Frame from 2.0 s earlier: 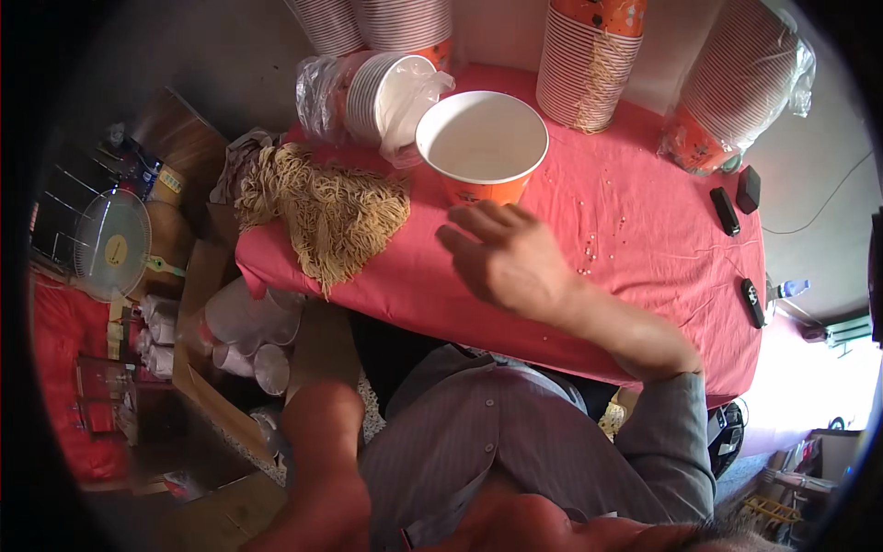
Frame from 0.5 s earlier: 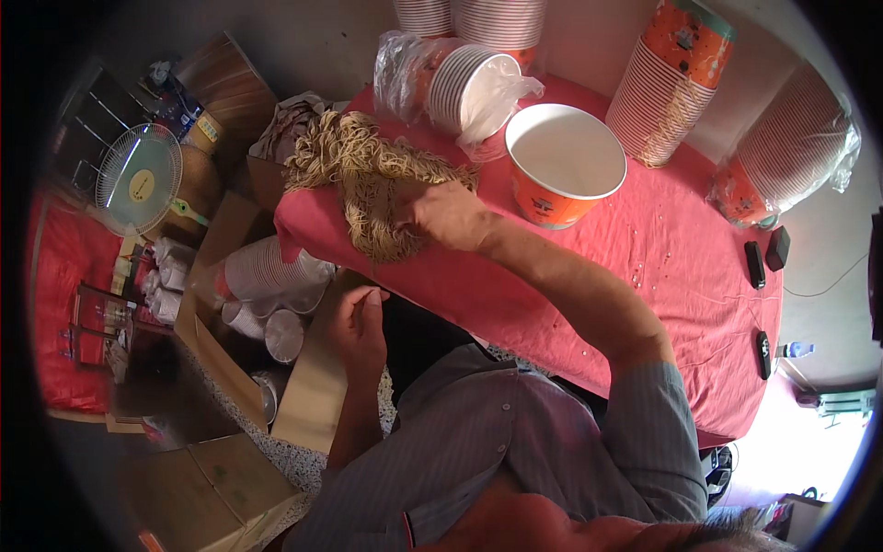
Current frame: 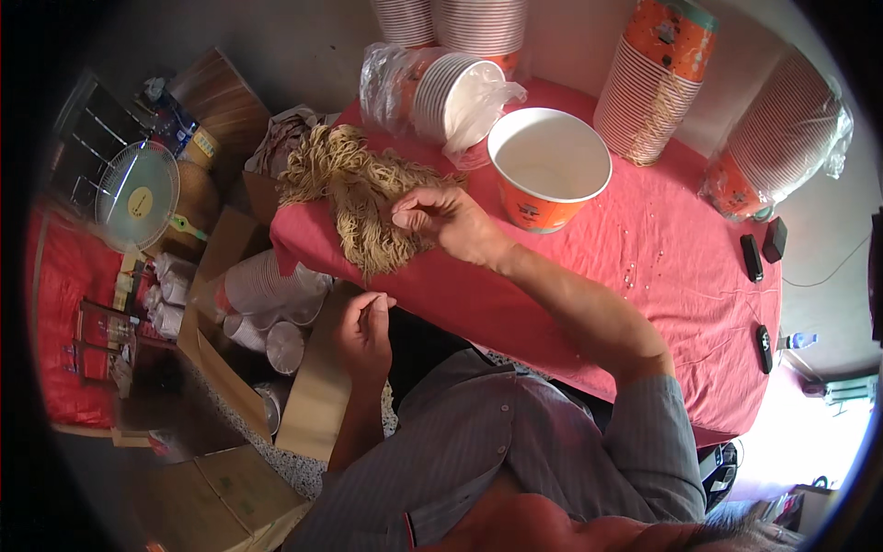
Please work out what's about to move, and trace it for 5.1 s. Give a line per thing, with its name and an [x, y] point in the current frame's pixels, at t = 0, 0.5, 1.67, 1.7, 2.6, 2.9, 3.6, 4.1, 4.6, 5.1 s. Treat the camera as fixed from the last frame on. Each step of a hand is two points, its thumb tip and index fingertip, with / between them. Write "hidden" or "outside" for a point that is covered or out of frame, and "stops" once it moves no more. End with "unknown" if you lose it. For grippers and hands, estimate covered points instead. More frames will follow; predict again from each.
orange paper bucket with white inside: [548, 168] [548, 168] [548, 168] [548, 168] [544, 161] [531, 164] [533, 187] [544, 180] stops
piece of tan string: [390, 221] [488, 243] [526, 273] [527, 272] [634, 234] [624, 247] [619, 250] hidden hidden hidden
left hand: [381, 300]/[382, 295] [487, 289]/[479, 255] [511, 281]/[509, 271] [511, 280]/[510, 270] [551, 191]/[553, 173] [546, 201]/[546, 168] [507, 184]/[515, 168] [531, 198]/[537, 173] [543, 203]/[548, 185] [544, 206]/[543, 190]
right hand: [400, 226]/[395, 226] [520, 285]/[514, 275] [546, 290]/[538, 275] [546, 289]/[539, 272] [682, 165]/[675, 165] [656, 167]/[650, 170] [631, 178]/[624, 183] [570, 249]/[567, 224] stops

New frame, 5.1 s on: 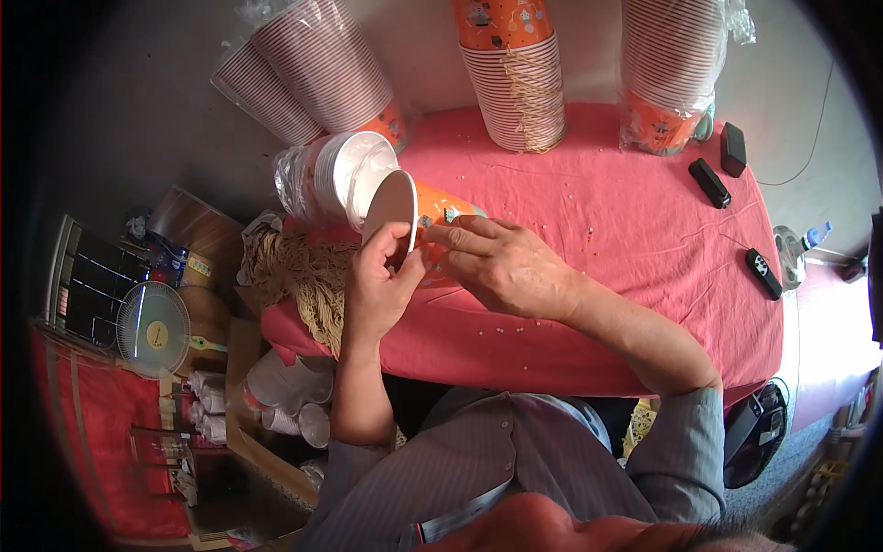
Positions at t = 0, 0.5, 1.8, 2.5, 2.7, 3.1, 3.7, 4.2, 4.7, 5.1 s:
piece of tan string: hidden [471, 239] [478, 236] [455, 216] [464, 214] [475, 229] [488, 239] [495, 217] [486, 209] [487, 216]
left hand: [425, 250]/[419, 235] [430, 252]/[416, 243] [450, 253]/[448, 226] [410, 209]/[406, 199] [449, 220]/[449, 206] [471, 222]/[463, 185] [459, 203]/[455, 199] [473, 200]/[469, 196] [476, 218]/[473, 216] [457, 192]/[456, 201]
right hand: [459, 275]/[444, 255] [466, 248]/[462, 239] [473, 243]/[472, 227] [475, 221]/[472, 204] [463, 229]/[459, 213] [478, 197]/[460, 202] [481, 199]/[473, 193] [522, 226]/[522, 221] [509, 174]/[510, 168] [497, 197]/[498, 190]

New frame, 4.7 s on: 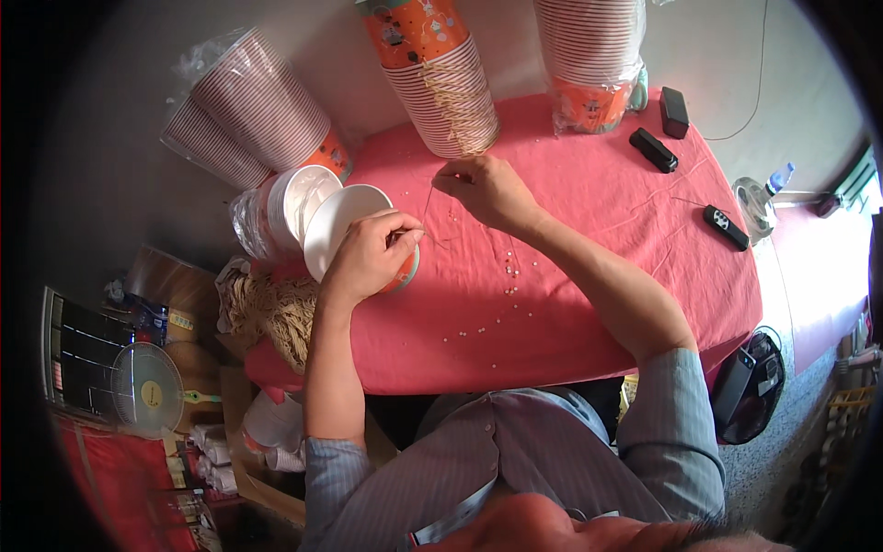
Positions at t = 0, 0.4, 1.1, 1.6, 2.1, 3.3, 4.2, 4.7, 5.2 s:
orange paper bucket with white inside: [359, 239] [351, 253] [348, 254] [347, 262] [348, 259] [356, 252] stops
piece of tan string: [426, 221] [429, 228] [429, 229] [431, 223] [406, 226] [402, 229] [403, 219] [396, 214] [396, 218]
left hand: [417, 231]/[415, 230] [396, 210]/[398, 219] [398, 212]/[398, 221] [392, 212]/[395, 216] [394, 220]/[403, 221] [393, 222]/[392, 206] [396, 222]/[398, 212] [383, 206]/[389, 209] [385, 206]/[389, 218]
right hand: [443, 183]/[445, 177] [434, 208]/[435, 201] [432, 197]/[437, 196] [448, 204]/[448, 198] [400, 204]/[401, 206] [401, 207]/[401, 209] [408, 217]/[407, 221] [411, 212]/[407, 217] [407, 210]/[407, 214]

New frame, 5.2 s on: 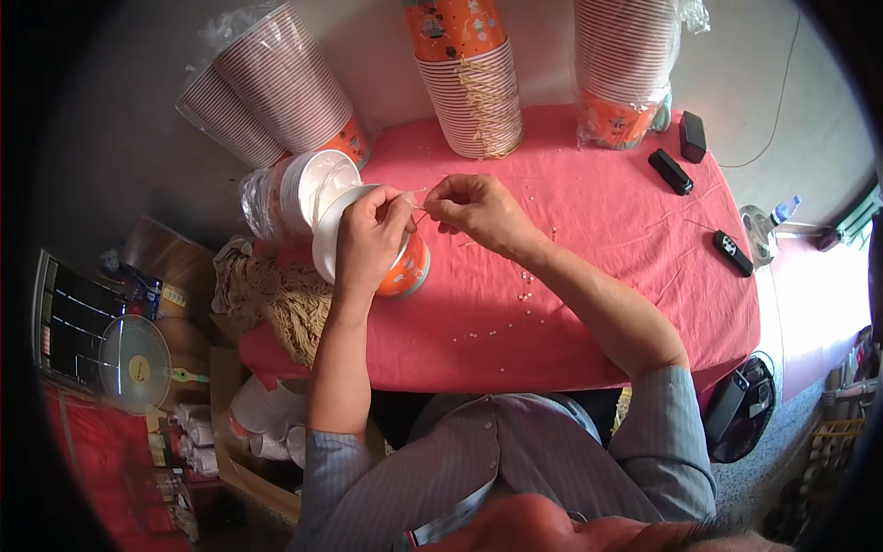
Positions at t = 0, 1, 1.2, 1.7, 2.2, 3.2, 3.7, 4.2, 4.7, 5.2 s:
orange paper bucket with white inside: [373, 243] [380, 241] [386, 239] [386, 235] [386, 235] [392, 233] stops
left hand: [409, 198]/[412, 211] [418, 193]/[416, 202] [411, 187]/[413, 201] [415, 203]/[415, 215] [422, 214]/[423, 221] stops
right hand: [431, 205]/[430, 209] [439, 192]/[438, 195] [438, 192]/[437, 195] [439, 189]/[437, 190] [437, 194]/[434, 198] [442, 212]/[429, 209] stops

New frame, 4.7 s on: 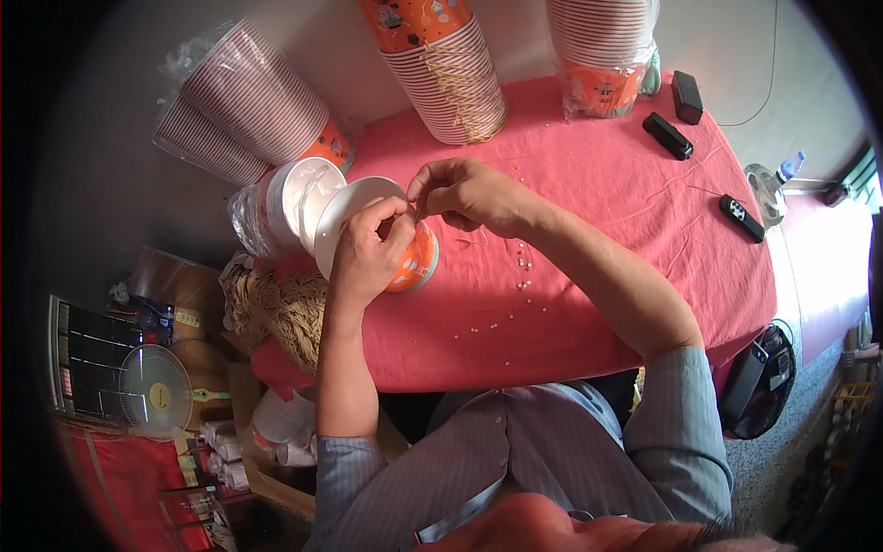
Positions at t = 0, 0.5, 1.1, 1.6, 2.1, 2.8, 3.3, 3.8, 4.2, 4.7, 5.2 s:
left hand: [407, 216]/[407, 221] [407, 215]/[407, 218] [404, 212]/[406, 219] [408, 213]/[408, 218] [411, 214]/[410, 214] [410, 211]/[409, 203] [411, 210]/[410, 202] [413, 214]/[409, 207] [402, 215]/[403, 208] [400, 210]/[404, 205] [397, 223]/[386, 193]
right hand: [427, 208]/[413, 202] [425, 209]/[413, 201] [424, 214]/[414, 198] [428, 212]/[415, 195] [429, 198]/[417, 190] [428, 193]/[419, 184] [424, 206]/[418, 190] [420, 210]/[413, 191] stops

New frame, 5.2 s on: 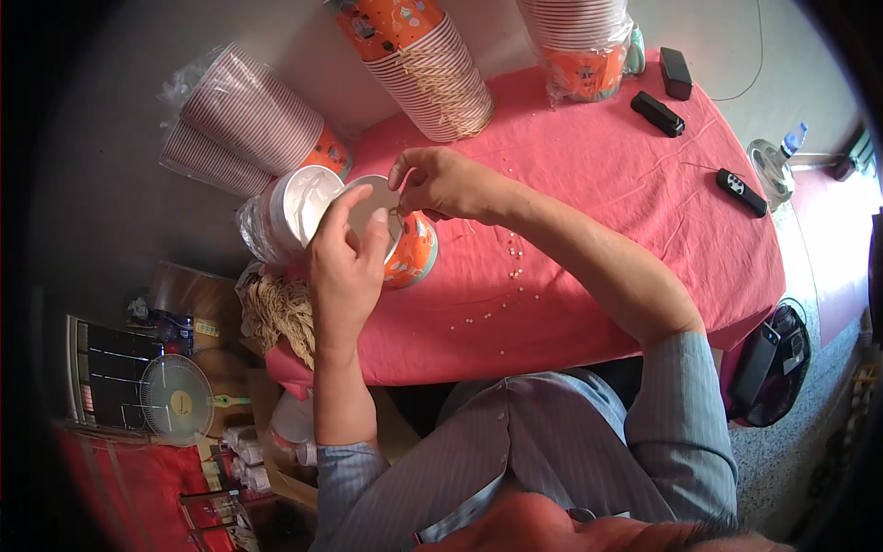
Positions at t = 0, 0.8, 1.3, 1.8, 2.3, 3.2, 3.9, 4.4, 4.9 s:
piece of tan string: [395, 211] [394, 205] [395, 208] [394, 207] [400, 207] [403, 215] [412, 209] [402, 197] [403, 170]
left hand: [382, 221]/[371, 194] [378, 211]/[379, 196] [387, 216]/[394, 205] [385, 211]/[391, 215] [395, 211]/[397, 208] [387, 223]/[393, 221] [384, 217]/[384, 209] [405, 216]/[398, 207] [400, 239]/[397, 233]
right hand: [404, 212]/[397, 193] [405, 206]/[396, 189] [404, 205]/[396, 188] [402, 207]/[396, 190] [404, 208]/[396, 190] [413, 206]/[400, 193] [423, 180]/[412, 173] [406, 189]/[394, 181] [422, 83]/[423, 62]

